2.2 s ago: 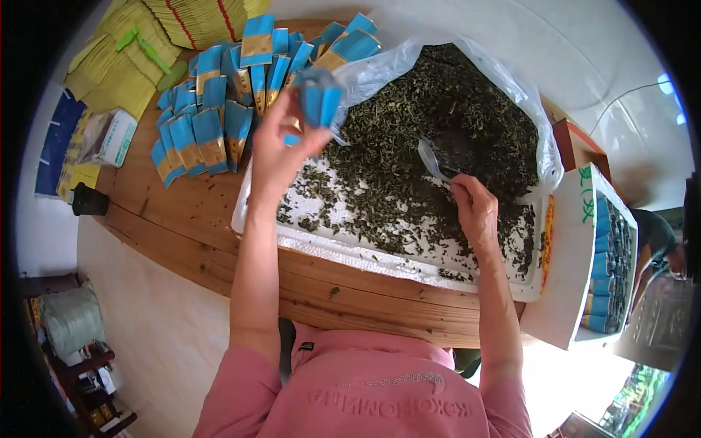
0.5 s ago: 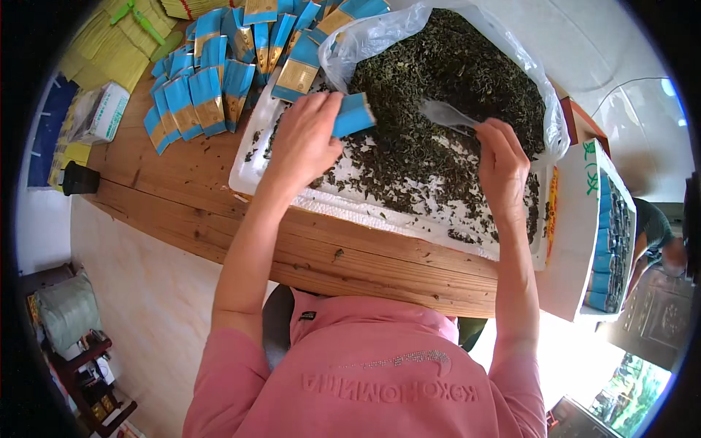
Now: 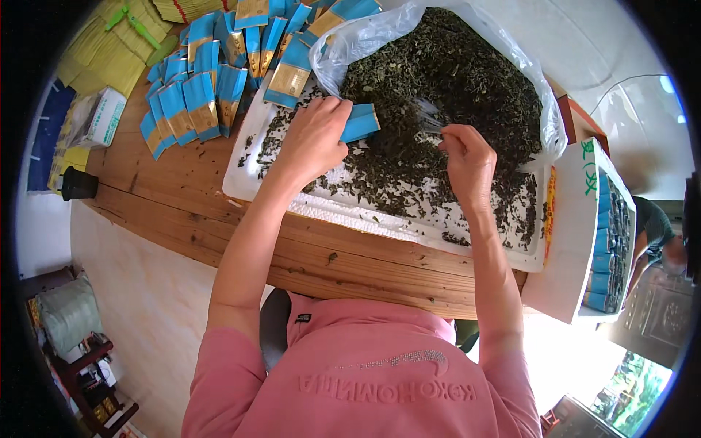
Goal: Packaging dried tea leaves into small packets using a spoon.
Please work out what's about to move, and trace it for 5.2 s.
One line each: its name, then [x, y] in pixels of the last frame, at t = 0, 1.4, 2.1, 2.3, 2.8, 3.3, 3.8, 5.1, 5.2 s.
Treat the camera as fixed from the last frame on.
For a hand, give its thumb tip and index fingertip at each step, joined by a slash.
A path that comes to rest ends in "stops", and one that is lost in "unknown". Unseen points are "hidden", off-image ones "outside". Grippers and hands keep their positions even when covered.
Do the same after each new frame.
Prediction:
clear plastic spoon: [434, 128] [444, 127] [434, 145] [456, 133] [421, 91] [421, 123] [402, 118] [461, 155] [469, 160]
blue and gold packet: [355, 123] [366, 107] [366, 113] [371, 116] [375, 120] [366, 111] [371, 120] [364, 121] [363, 120]
left hand: [334, 138]/[346, 102] [368, 132]/[354, 83] [369, 135]/[356, 87] [370, 139]/[364, 89] [372, 145]/[372, 96] [369, 137]/[355, 91] [373, 144]/[366, 96] [368, 144]/[359, 94] [366, 144]/[357, 93]
right hand: [450, 135]/[445, 129] [488, 143]/[484, 135] [465, 152]/[460, 148] [494, 146]/[488, 137] [461, 135]/[461, 118] [478, 154]/[473, 143] [465, 132]/[457, 125] [489, 174]/[486, 169] [491, 177]/[490, 171]

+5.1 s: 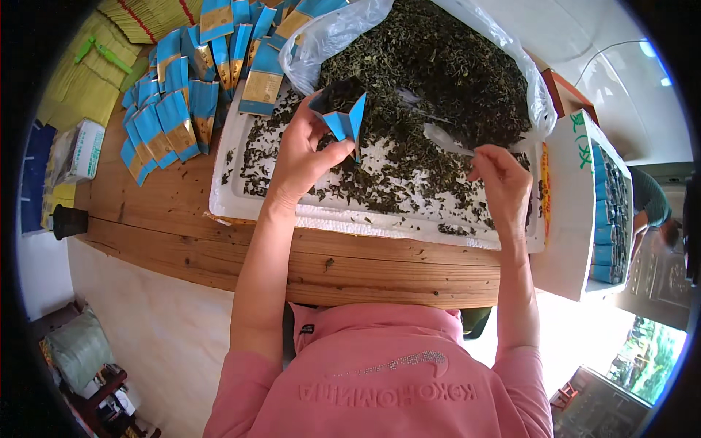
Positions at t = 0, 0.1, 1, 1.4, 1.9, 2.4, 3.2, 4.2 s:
clear plastic spoon: [449, 142] [458, 147] [376, 112] [377, 107] [419, 148] stops
blue and gold packet: [344, 120] [343, 119] [357, 132] [351, 131] [350, 119] [361, 135] [632, 178] [593, 241]
left hand: [351, 144]/[335, 93] [349, 144]/[333, 91] [357, 151]/[349, 100] [357, 150]/[345, 98] [358, 145]/[344, 95] [357, 151]/[359, 118] [346, 146]/[351, 107] [344, 149]/[350, 112]
right hand: [480, 159]/[476, 154] [482, 161]/[481, 155] [428, 159]/[422, 144] [432, 154]/[427, 140] [450, 168]/[448, 156] [397, 116]/[389, 100] [649, 201]/[651, 192] [601, 241]/[600, 242]

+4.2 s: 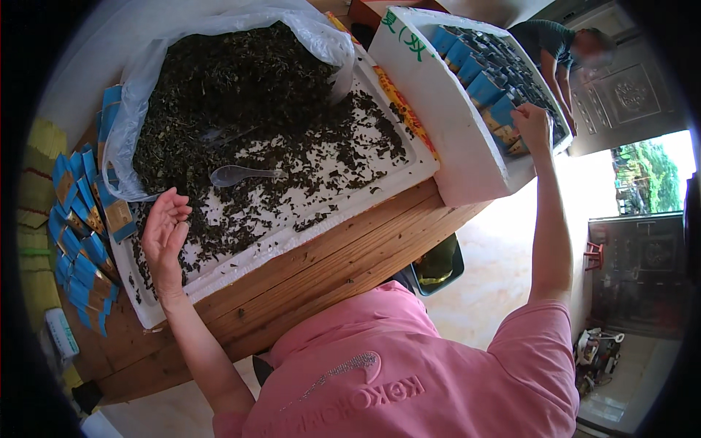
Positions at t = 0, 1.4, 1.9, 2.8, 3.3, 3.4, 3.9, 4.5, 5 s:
clear plastic spoon: [241, 174] [254, 152] [257, 149] [207, 151] [178, 154] [176, 170] [164, 140] [213, 133] [163, 164]
blue and gold packet: [64, 182] [64, 182] [62, 164] [164, 197] stops
left hand: [183, 223]/[174, 188] [66, 204]/[53, 214] [70, 165]/[53, 169] [175, 225]/[143, 198] [174, 223]/[142, 196] [178, 223]/[146, 194] [185, 213]/[147, 199] stops
right hand: [512, 113]/[512, 114] [282, 152]/[283, 147] [290, 148]/[288, 144] [206, 128]/[205, 131] [192, 138]/[194, 140] [186, 155]/[184, 155] [200, 121]/[186, 119] [210, 115]/[209, 117] [179, 146]/[173, 146]

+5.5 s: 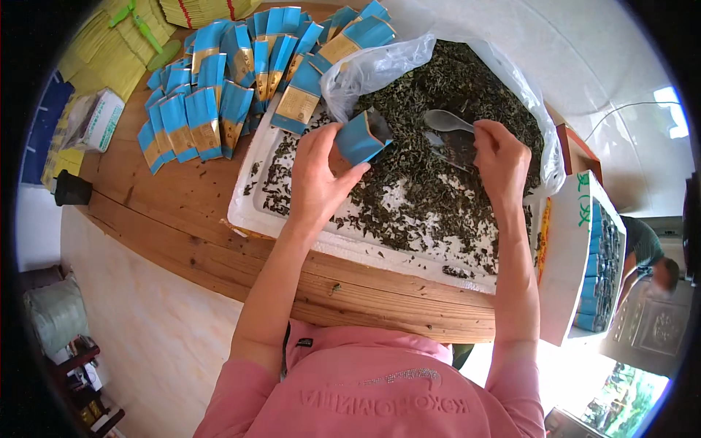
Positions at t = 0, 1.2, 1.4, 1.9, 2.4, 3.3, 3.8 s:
clear plastic spoon: [451, 123] [386, 131] [384, 137] [452, 138] [433, 136] [391, 134] [447, 180]
right hand: [481, 130]/[476, 122] [425, 151]/[410, 136] [427, 165]/[406, 147] [476, 139]/[474, 133] [448, 130]/[441, 131] [437, 165]/[416, 146] [473, 188]/[469, 179]

